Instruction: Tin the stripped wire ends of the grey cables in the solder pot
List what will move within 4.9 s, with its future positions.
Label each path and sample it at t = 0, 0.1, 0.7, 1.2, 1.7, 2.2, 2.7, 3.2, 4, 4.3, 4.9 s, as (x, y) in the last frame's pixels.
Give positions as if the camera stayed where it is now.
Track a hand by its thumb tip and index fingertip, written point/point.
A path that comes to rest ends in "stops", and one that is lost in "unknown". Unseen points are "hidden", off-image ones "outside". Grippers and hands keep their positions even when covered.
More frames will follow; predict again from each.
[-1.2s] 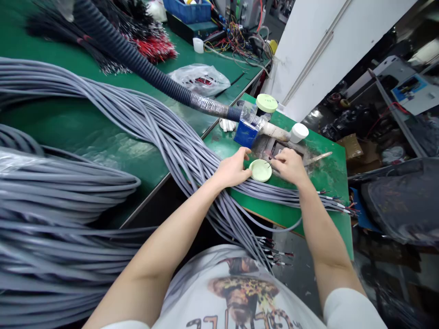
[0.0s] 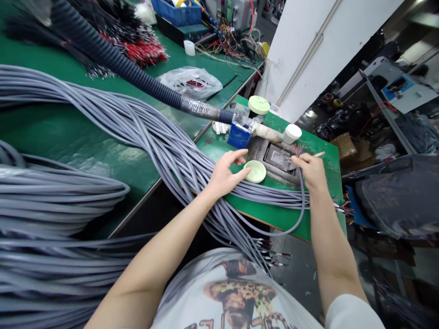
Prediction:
grey cable with stripped wire ends: (303, 199) (301, 202) (281, 199) (284, 199) (271, 212) (274, 216) (278, 235) (272, 249) (267, 247) (270, 237) (319, 200)
left hand: (251, 170)/(250, 152) (257, 178)/(257, 165) (274, 195)/(277, 196) (274, 202)/(275, 196) (267, 199)/(267, 198) (277, 210)/(281, 213) (284, 223)/(286, 228) (274, 226)/(277, 234) (262, 216)/(269, 220) (259, 199)/(266, 206) (253, 195)/(258, 191)
right hand: (292, 158)/(295, 166) (290, 167)/(291, 174) (272, 205)/(272, 206) (274, 201)/(276, 192) (268, 217)/(267, 213) (277, 221)/(276, 221) (279, 206)/(276, 213) (316, 191)/(308, 194) (294, 191)/(288, 189) (268, 223)/(256, 221) (296, 188)/(291, 182)

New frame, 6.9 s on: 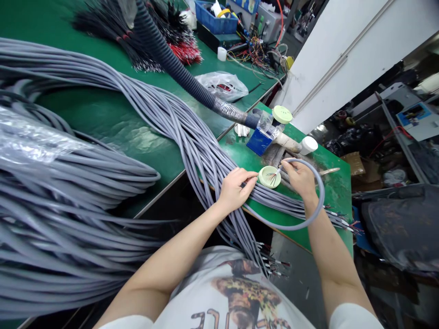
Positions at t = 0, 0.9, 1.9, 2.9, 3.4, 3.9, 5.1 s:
grey cable with stripped wire ends: (318, 177) (344, 179) (334, 174) (279, 257) (276, 260) (275, 258) (272, 259)
left hand: (256, 179)/(259, 177) (256, 180)/(259, 178) (255, 179)/(259, 177) (281, 234)/(277, 246) (278, 237)/(275, 249) (278, 236)/(281, 246) (271, 217)/(265, 220)
right hand: (284, 162)/(281, 163) (318, 158)/(313, 159) (313, 155)/(309, 157) unknown

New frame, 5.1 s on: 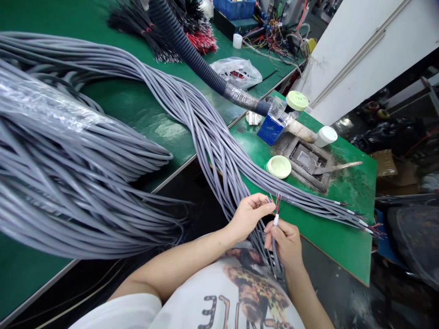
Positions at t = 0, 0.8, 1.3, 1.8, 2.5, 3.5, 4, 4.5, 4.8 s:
grey cable with stripped wire ends: (274, 247) (280, 245) (281, 247) (308, 218) (313, 212) (330, 202) (329, 199) (326, 224) (322, 230)
left hand: (276, 205)/(270, 208) (279, 209)/(273, 212) (278, 207)/(273, 211) (269, 196)/(269, 196) (266, 199)/(270, 197) stops
right hand: (271, 227)/(264, 233) (279, 211)/(275, 218) (280, 207)/(278, 213) (291, 176)/(293, 184) (281, 164)/(287, 171) (313, 161)/(317, 169) (312, 160)/(317, 167) (309, 186)/(312, 200) (301, 196)/(303, 205)

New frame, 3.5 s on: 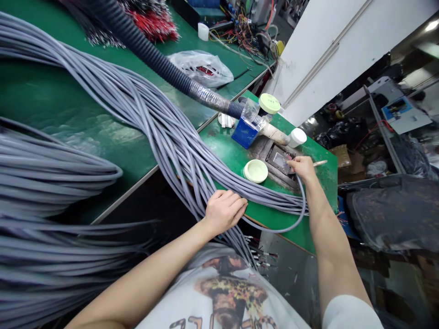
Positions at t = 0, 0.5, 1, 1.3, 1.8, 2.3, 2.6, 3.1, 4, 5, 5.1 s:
grey cable with stripped wire ends: (304, 199) (303, 197) (301, 227) (298, 233) (296, 238) (287, 281) (266, 279) hidden hidden hidden hidden
grey cable with stripped wire ends: hidden hidden hidden hidden hidden hidden hidden (277, 216) (267, 240) (255, 241) (255, 241)
left hand: (244, 205)/(246, 203) (244, 205)/(245, 203) (244, 205)/(245, 203) (245, 205)/(245, 203) (244, 205)/(245, 203) (258, 209)/(261, 205) (268, 205)/(267, 203) (261, 216)/(263, 214) (265, 228)/(264, 229) (244, 222)/(240, 220) (243, 221)/(240, 220)
right hand: (288, 161)/(292, 168) (287, 160)/(291, 168) (285, 191)/(288, 204) (278, 201)/(281, 209) (276, 206)/(275, 208) (308, 270)/(308, 285) (274, 273)/(264, 268) (309, 228)/(300, 228) (269, 249)/(259, 249) (252, 245)/(253, 258) (252, 245)/(253, 259)

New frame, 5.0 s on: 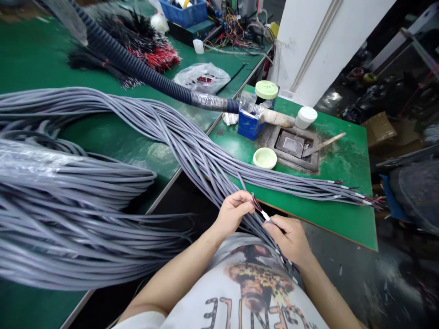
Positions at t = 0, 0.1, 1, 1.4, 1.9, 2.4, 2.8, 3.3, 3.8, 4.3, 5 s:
grey cable with stripped wire ends: (268, 220) (268, 220) (266, 215) (265, 214) (264, 214) (263, 212) (262, 212) (261, 212) (273, 232) (269, 207) (302, 198)
left hand: (254, 204)/(252, 203) (253, 203)/(252, 203) (254, 196)/(254, 195) (251, 198)/(251, 199) (251, 197)/(250, 196) (248, 199)/(247, 200) (250, 200)/(249, 199) (250, 193)/(250, 193) (255, 211)/(258, 210) (260, 200)/(258, 202) (262, 186)/(264, 185)
right hand: (266, 224)/(270, 237) (266, 224)/(270, 237) (263, 217)/(266, 231) (263, 216)/(264, 229) (261, 216)/(263, 229) (261, 214)/(260, 226) (260, 214)/(261, 226) (258, 214)/(262, 229) (260, 208)/(259, 223) (263, 203)/(263, 210) (274, 158)/(283, 166)

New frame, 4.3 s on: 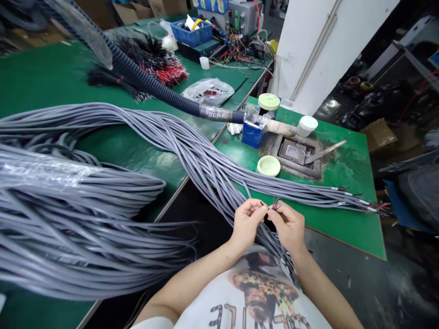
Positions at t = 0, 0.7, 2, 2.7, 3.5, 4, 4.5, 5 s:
grey cable with stripped wire ends: (274, 214) (306, 205) (321, 178) (321, 177) (317, 217) (308, 199) (310, 192) (321, 178)
left hand: (265, 207)/(263, 209) (267, 194)/(269, 192) stops
right hand: (268, 211)/(269, 218) (277, 166)/(286, 174) (302, 153)/(305, 156) (301, 152)/(304, 156) (292, 179)/(300, 189) (273, 164)/(278, 169) (278, 159)/(283, 164) (303, 152)/(306, 157)

